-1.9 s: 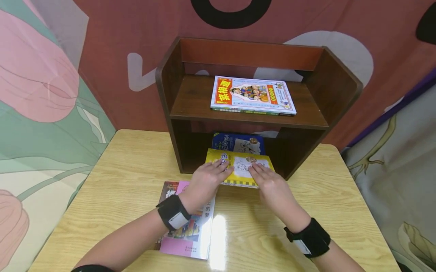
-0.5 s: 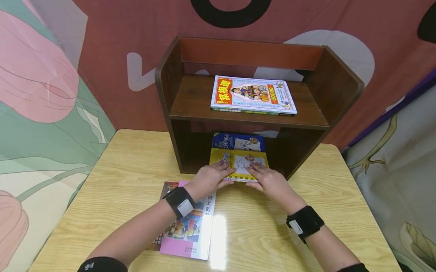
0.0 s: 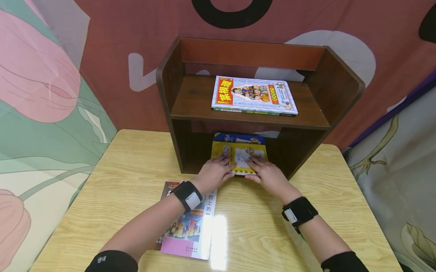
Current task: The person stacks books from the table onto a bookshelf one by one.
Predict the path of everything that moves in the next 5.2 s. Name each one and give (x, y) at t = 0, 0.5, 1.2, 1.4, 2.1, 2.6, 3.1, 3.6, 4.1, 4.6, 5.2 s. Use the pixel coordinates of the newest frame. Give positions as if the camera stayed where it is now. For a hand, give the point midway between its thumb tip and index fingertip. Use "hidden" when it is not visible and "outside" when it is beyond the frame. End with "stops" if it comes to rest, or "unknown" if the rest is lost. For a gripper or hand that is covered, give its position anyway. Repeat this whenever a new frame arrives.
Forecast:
yellow book: (239, 157) (239, 150) stops
pink and white book: (191, 220) (191, 220) (191, 220) (191, 220) (191, 220) (191, 220) (191, 220) (191, 220) (192, 219) (195, 219) (204, 219)
left hand: (237, 170) (237, 163) (237, 159) (237, 159) (235, 158) (230, 158) (226, 162) (208, 186) (198, 196) (199, 196) (201, 198)

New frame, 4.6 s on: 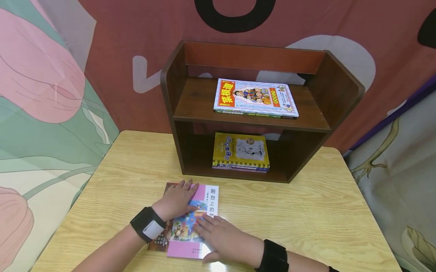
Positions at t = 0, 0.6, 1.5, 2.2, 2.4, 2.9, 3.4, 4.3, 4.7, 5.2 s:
pink and white book: (196, 220) (205, 220) (228, 207) (231, 202) (232, 202) (230, 196) (245, 164) (258, 111) (257, 112) hidden
left hand: (200, 197) (202, 199) (204, 210) (215, 203) (217, 203) (220, 195) (233, 168) (247, 110) (242, 124) unknown
right hand: (198, 244) (206, 234) (225, 221) (234, 211) (237, 210) (251, 200) (270, 171) (281, 117) (278, 129) unknown

